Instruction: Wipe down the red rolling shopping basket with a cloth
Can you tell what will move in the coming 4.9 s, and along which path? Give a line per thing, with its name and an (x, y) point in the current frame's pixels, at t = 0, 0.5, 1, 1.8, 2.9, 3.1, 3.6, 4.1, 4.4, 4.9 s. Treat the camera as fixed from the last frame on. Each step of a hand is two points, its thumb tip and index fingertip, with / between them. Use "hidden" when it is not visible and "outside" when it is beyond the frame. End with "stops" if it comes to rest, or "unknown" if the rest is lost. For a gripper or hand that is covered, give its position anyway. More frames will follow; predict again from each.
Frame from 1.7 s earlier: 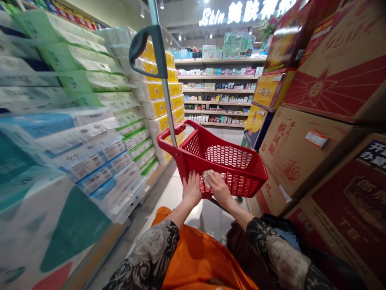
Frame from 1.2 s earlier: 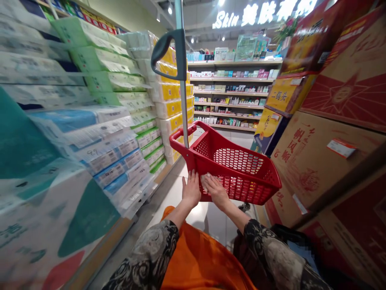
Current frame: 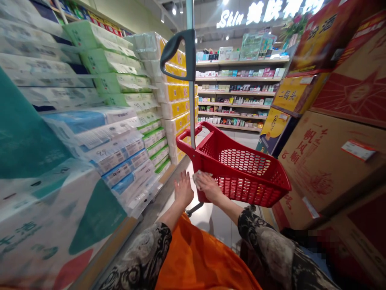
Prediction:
small white cloth: (198, 179) (216, 187) (236, 188) (273, 192) (231, 168) (251, 176) (203, 153) (199, 125) (198, 140) (206, 161)
left hand: (188, 189)/(188, 172) (201, 191)/(201, 174) (221, 198)/(225, 181) (244, 204)/(249, 188) (209, 176)/(209, 159) (197, 164)/(194, 147) (196, 159)/(198, 148) (191, 165)/(192, 148) (188, 157)/(190, 140) (196, 154)/(195, 149)
right hand: (202, 184)/(195, 179) (220, 191)/(213, 185) (240, 197)/(233, 190) (279, 205)/(272, 192) (238, 175)/(232, 168) (258, 181)/(251, 171) (205, 152)/(202, 144) (202, 137)/(192, 132) (205, 153)/(197, 147) (215, 168)/(208, 161)

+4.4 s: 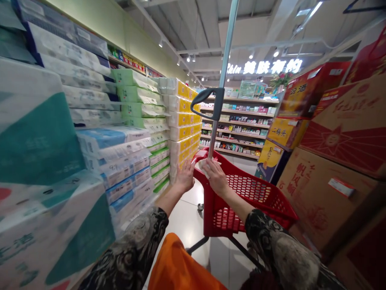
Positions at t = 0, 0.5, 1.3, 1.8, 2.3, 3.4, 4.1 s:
red rolling shopping basket: (239, 196) (238, 197) (244, 196) (242, 190) (237, 188) (232, 189) (232, 189)
small white cloth: (203, 165) (209, 185) (230, 183) (233, 180) (235, 182) (231, 173) (253, 177)
left hand: (193, 180)/(196, 164) (200, 177)/(200, 173) (221, 186)/(212, 181) (228, 190)/(221, 183) (226, 194)/(225, 178) (216, 191)/(219, 172) (212, 189)/(215, 172)
right hand: (209, 177)/(202, 171) (217, 193)/(210, 185) (231, 190)/(232, 179) (233, 189)/(235, 180) (238, 186)/(235, 179) (232, 182)/(229, 175) (248, 182)/(246, 175)

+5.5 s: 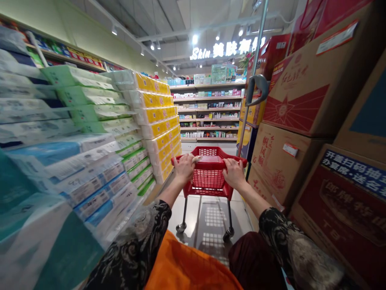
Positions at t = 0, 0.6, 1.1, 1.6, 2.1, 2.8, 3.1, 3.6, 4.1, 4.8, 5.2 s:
red rolling shopping basket: (208, 172) (210, 174) (214, 173) (211, 178) (211, 172) (211, 174) (213, 176) (217, 177) (212, 175) (207, 174) (208, 175)
small white cloth: (195, 160) (193, 160) (204, 156) (232, 168) (196, 161) (190, 161) (218, 163) (211, 157) (218, 161) (217, 161) (216, 163)
left hand: (196, 162)/(197, 157) (196, 157)/(196, 155) (206, 154)/(205, 154) (231, 165)/(230, 160) (195, 159)/(195, 157) (191, 160)/(193, 158) (216, 162)/(217, 157) (209, 154)/(210, 151) (198, 157)/(196, 155) (192, 165)/(190, 160) (193, 165)/(190, 160)
right hand: (225, 169)/(222, 159) (237, 168)/(231, 160) (239, 164)/(233, 162) (239, 163)/(234, 158) (227, 164)/(224, 162) (235, 165)/(231, 164) (235, 165)/(231, 160) (225, 158)/(223, 150) (222, 163)/(216, 156) (219, 168)/(215, 161) (217, 169)/(214, 161)

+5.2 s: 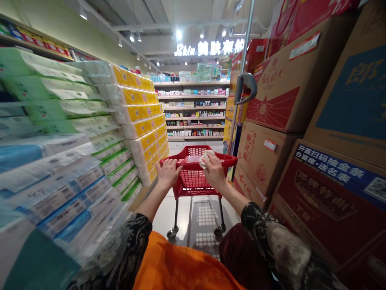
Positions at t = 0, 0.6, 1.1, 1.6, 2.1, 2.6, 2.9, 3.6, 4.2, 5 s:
red rolling shopping basket: (197, 173) (197, 175) (195, 175) (196, 173) (194, 175) (190, 171) (187, 174) (194, 178) stops
small white cloth: (204, 161) (209, 157) (203, 157) (224, 155) (207, 158) (207, 163) (214, 162) (227, 161) (213, 169) (190, 175)
left hand: (181, 165)/(178, 160) (188, 168)/(184, 163) (182, 172)/(181, 161) (176, 172)/(175, 162) (187, 172)/(185, 167) (202, 179)/(197, 166) (211, 180)/(208, 166) (205, 187)/(202, 171) (193, 191)/(193, 175) (172, 192)/(170, 179)
right hand: (205, 166)/(203, 159) (210, 163)/(206, 157) (203, 160)/(201, 156) (221, 157)/(218, 153) (212, 160)/(207, 156) (211, 167)/(204, 164) (216, 166)/(212, 162) (222, 167)/(221, 161) (214, 171)/(212, 165) (193, 180)/(190, 175)

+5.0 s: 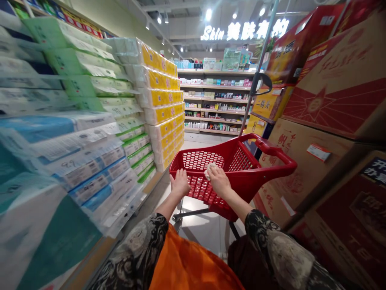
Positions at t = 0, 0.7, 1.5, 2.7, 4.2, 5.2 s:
red rolling shopping basket: (218, 176) (214, 167) stops
small white cloth: (209, 171) (179, 189) (188, 171) (227, 184) (181, 164) (187, 167)
left hand: (188, 184)/(187, 170) (163, 203)/(161, 191) (183, 205)/(181, 189) (212, 212)/(210, 194) (179, 193)/(178, 177) (181, 182)/(179, 168)
right hand: (212, 177)/(209, 171) (181, 193)/(175, 189) (193, 183)/(185, 175) (232, 194)/(224, 186) (182, 174)/(176, 166) (188, 179)/(183, 172)

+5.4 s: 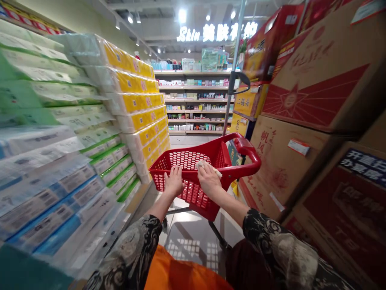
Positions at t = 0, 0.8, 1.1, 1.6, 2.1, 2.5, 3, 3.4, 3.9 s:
red rolling shopping basket: (198, 175) (200, 182) (199, 181) (195, 181) (197, 183) stops
small white cloth: (202, 167) (234, 165) (216, 172) (224, 166) (221, 169) (219, 170) (217, 171) (174, 183) (192, 186)
left hand: (181, 182)/(180, 167) (192, 197)/(195, 179) (192, 202)/(191, 182) (190, 204)/(188, 182) (188, 204)/(189, 183) (166, 206)/(163, 187) (166, 207)/(164, 187) (171, 199)/(171, 181) (187, 189)/(186, 181)
right hand: (199, 175)/(194, 167) (239, 174)/(229, 167) (221, 180)/(214, 173) (227, 168)/(223, 166) (225, 174)/(219, 168) (218, 178)/(213, 171) (215, 180)/(210, 173) (178, 190)/(172, 180) (207, 193)/(203, 178)

